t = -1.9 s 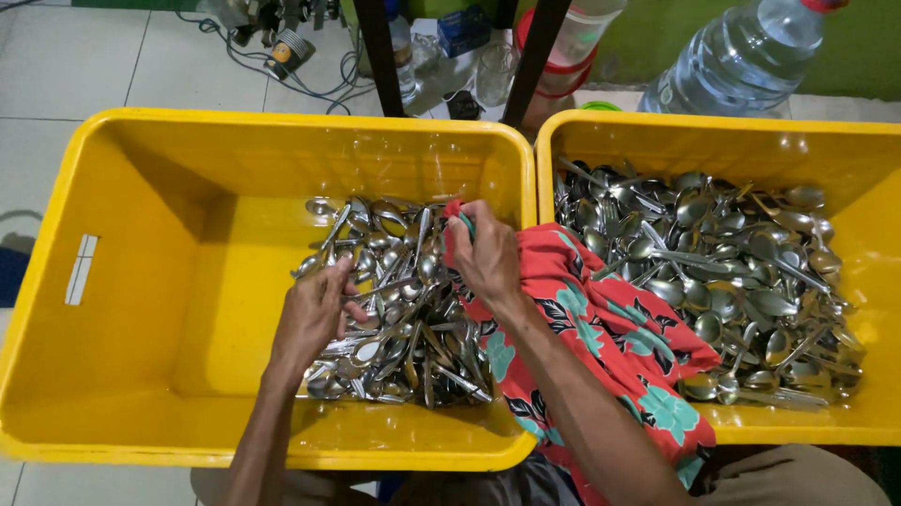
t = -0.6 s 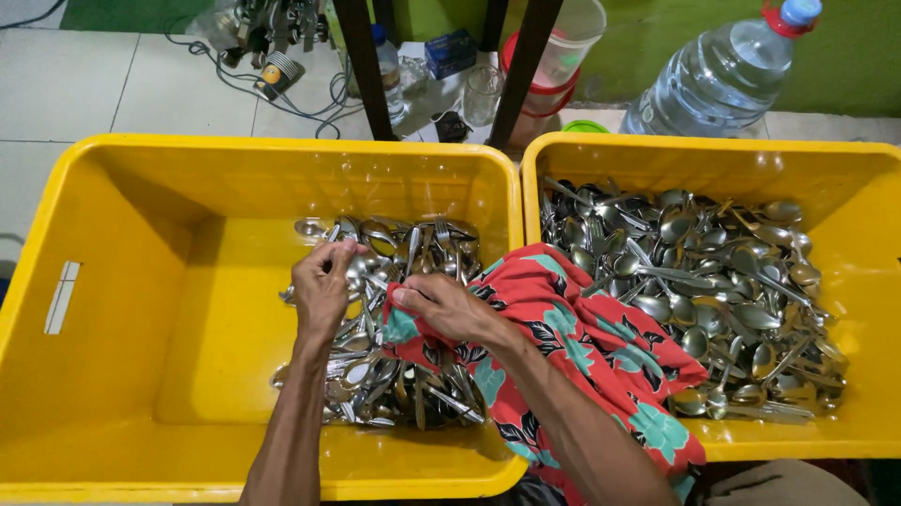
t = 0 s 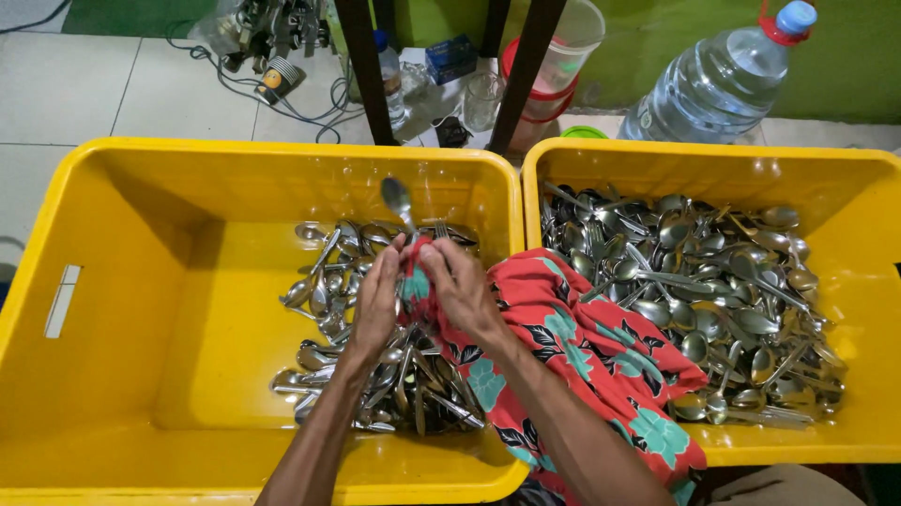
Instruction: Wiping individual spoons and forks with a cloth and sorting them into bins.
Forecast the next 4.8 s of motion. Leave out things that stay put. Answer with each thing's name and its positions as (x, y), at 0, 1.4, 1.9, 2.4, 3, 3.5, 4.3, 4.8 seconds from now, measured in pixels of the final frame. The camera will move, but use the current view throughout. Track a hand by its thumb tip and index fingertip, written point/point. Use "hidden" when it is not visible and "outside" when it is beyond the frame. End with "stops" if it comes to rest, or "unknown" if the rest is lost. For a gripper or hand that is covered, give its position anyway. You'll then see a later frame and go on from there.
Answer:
small steel spoon: (405, 218) (404, 254) (433, 231) hidden hidden hidden hidden hidden
left hand: (392, 252)/(404, 238) (385, 279)/(399, 282) (416, 244)/(435, 229) (366, 310)/(349, 317) (336, 303)/(327, 309) (371, 295)/(389, 302) (390, 286)/(406, 299) (381, 292)/(397, 298)
right hand: (421, 251)/(419, 269) (404, 256)/(402, 255) (405, 303)/(418, 289) (415, 268)/(429, 262) (421, 267)/(422, 259) (427, 250)/(432, 237) (420, 257)/(419, 251) (404, 268)/(399, 256)

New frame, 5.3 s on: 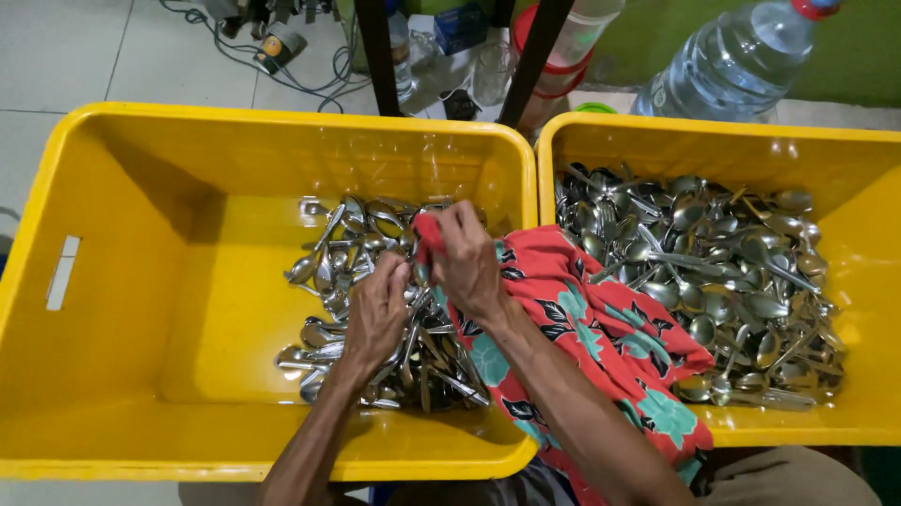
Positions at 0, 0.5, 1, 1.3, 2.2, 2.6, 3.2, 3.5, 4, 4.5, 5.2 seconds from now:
red floral cloth: (586, 337) (582, 344) (579, 343) (581, 345) (576, 344) (577, 342) (573, 354) (582, 344) (570, 336) (562, 349) (561, 348)
small steel spoon: (415, 250) (404, 231) (415, 228) (423, 233) (457, 264) (469, 238) (503, 205) (431, 263) (424, 305) (481, 243) (375, 214)
left hand: (397, 268)/(412, 281) (389, 262)/(404, 266) (418, 263)/(413, 262) (431, 271)/(429, 277) (453, 260)/(466, 274) (460, 266)/(466, 290) (462, 295)/(466, 318) (421, 258)/(435, 282) (408, 249)/(429, 254) (437, 278)/(429, 258) (383, 233)/(391, 233)
right hand: (426, 229)/(423, 224) (458, 226)/(473, 241) (464, 214)/(462, 227) (432, 256)/(437, 236) (454, 227)/(462, 242) (456, 212)/(467, 228) (539, 158)/(533, 173) (442, 258)/(440, 261) (430, 337)/(425, 325) (507, 195)/(506, 216) (478, 281)/(479, 283)

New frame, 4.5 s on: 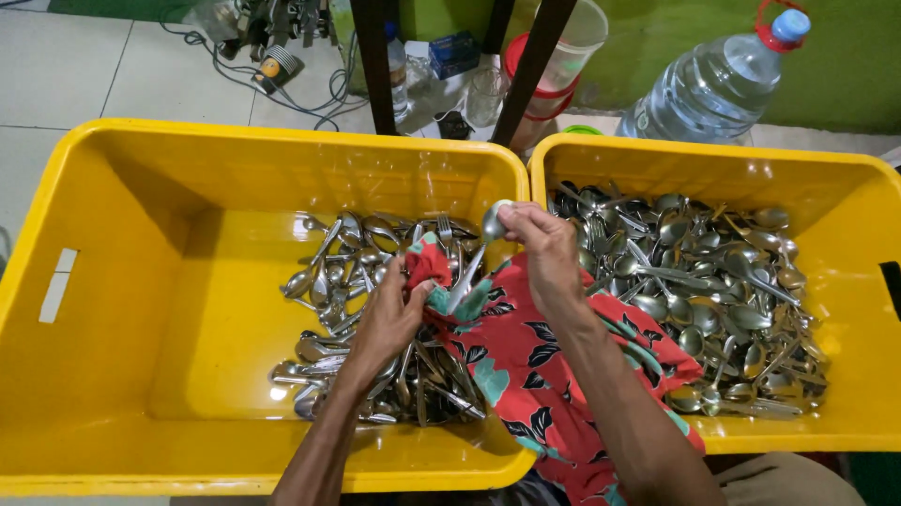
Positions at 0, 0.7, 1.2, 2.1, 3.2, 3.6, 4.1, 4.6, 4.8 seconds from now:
red floral cloth: (556, 358) (555, 358) (546, 349) (557, 348) (583, 356) (575, 353) (561, 351) (571, 349) (568, 349)
small steel spoon: (477, 256) (375, 229) (391, 233) (393, 236) (422, 257) (435, 262) (398, 268) hidden hidden
left hand: (435, 290)/(427, 271) (382, 246)/(390, 247) (399, 245)/(433, 262) (389, 253)/(420, 278) (416, 278)/(433, 285) (401, 266)/(393, 288) (387, 245)/(399, 260) (479, 179)/(474, 140) (397, 236)/(393, 239)
right hand: (502, 210)/(501, 230) (475, 293)/(475, 294) (525, 235)/(504, 252) (472, 256)/(450, 246) (460, 216)/(460, 213) (410, 267)/(433, 291) (411, 281)/(412, 289) (418, 307)/(436, 317) (428, 266)/(416, 259)

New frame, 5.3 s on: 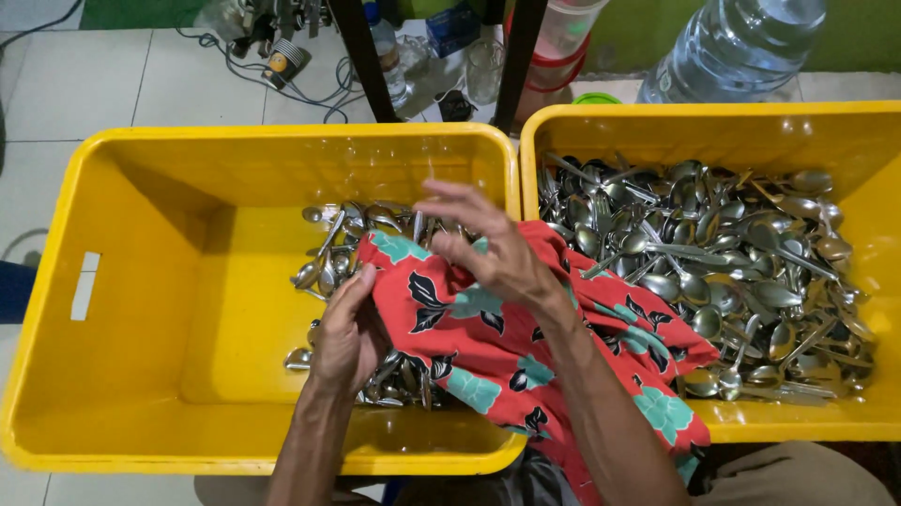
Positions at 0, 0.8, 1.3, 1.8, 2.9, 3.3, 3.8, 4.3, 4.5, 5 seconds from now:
red floral cloth: (542, 330) (563, 339) (570, 335) (582, 336) (580, 328) stops
large steel spoon: hidden hidden hidden hidden (400, 268) (400, 264) (399, 264) (382, 247) (395, 251) (406, 267)
left hand: (363, 269)/(396, 260) (401, 255)/(414, 262) (392, 285)/(375, 287) (377, 297)/(372, 288) (389, 280)/(399, 301) (391, 282)/(399, 297) (384, 282)/(398, 302) (376, 277)/(396, 298) (382, 279)/(401, 303) (399, 285)/(409, 315)
right hand: (432, 239)/(412, 202) (437, 252)/(437, 239) (429, 272)/(436, 256) (443, 228)/(451, 228) (417, 229)/(414, 225) (416, 228)/(412, 233) (421, 222)/(417, 214) (443, 208)/(443, 196) (428, 225)/(425, 210) (421, 225)/(418, 229)

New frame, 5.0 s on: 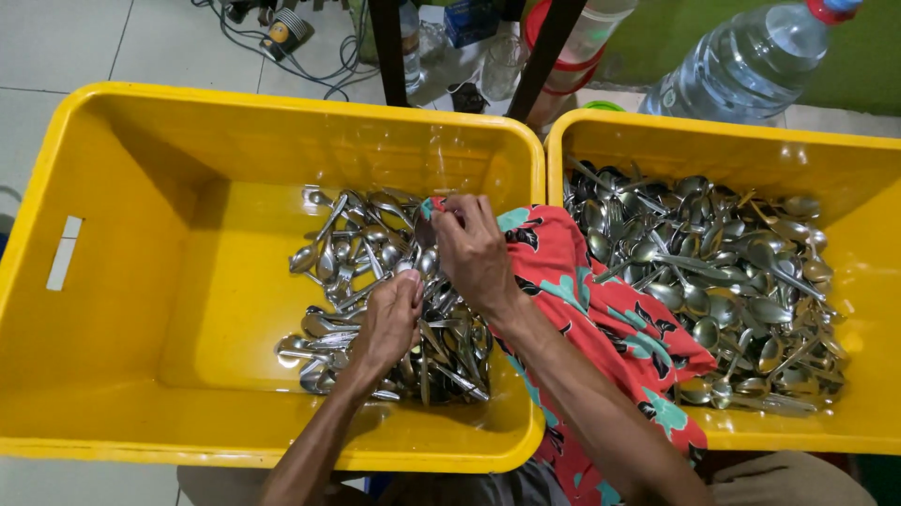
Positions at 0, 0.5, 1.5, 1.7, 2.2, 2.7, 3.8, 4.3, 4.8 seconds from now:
large steel spoon: (420, 259) (405, 238) (426, 244) (418, 255) (391, 233) (419, 175) (429, 231) (436, 236) (442, 278)
left hand: (409, 276)/(417, 308) (395, 272)/(420, 283) (420, 248)/(400, 249) (399, 209)/(427, 232) (309, 182)/(364, 178) (406, 216)/(401, 207) (412, 242)/(433, 259) (438, 256)/(444, 246) (398, 210)/(432, 205)
right hand: (438, 217)/(436, 221) (474, 211)/(474, 212) (433, 259)/(444, 250) (415, 282)/(422, 269) (415, 272)/(425, 258) (434, 223)/(443, 225) (483, 188)/(478, 195) (442, 215)/(472, 187) (428, 236)/(423, 234)

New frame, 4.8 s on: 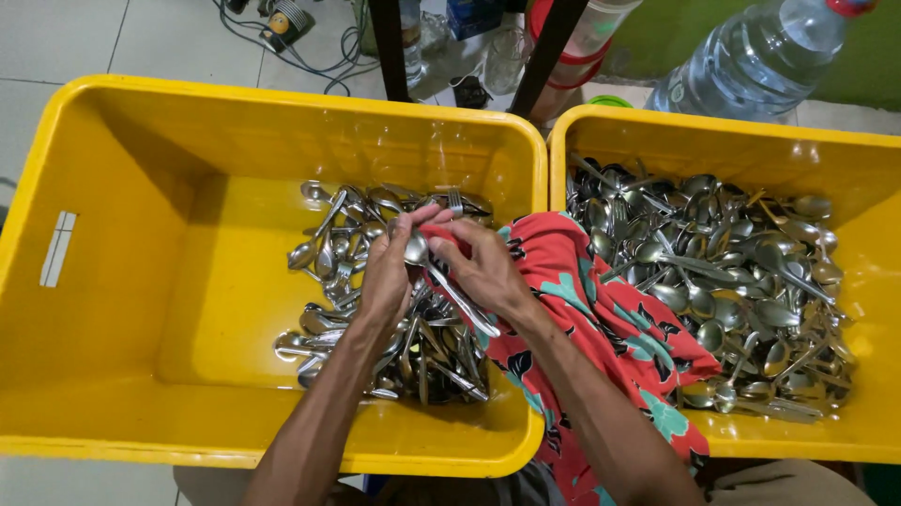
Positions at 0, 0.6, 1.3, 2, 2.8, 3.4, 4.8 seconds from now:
large steel spoon: (445, 282) (403, 271) (382, 265) (374, 233) (430, 244) (441, 234) (333, 262)
left hand: (401, 213)/(435, 209) (347, 204)/(391, 207) (334, 199)/(371, 215) (364, 226)/(391, 228) (417, 255)/(440, 266) (440, 261)/(443, 237) (252, 229)/(284, 223)
right hand: (431, 241)/(426, 238) (438, 247)/(424, 241) (409, 288)/(410, 279) (449, 243)/(427, 240) (470, 200)/(469, 206) (441, 224)/(446, 217) (417, 310)/(418, 303)

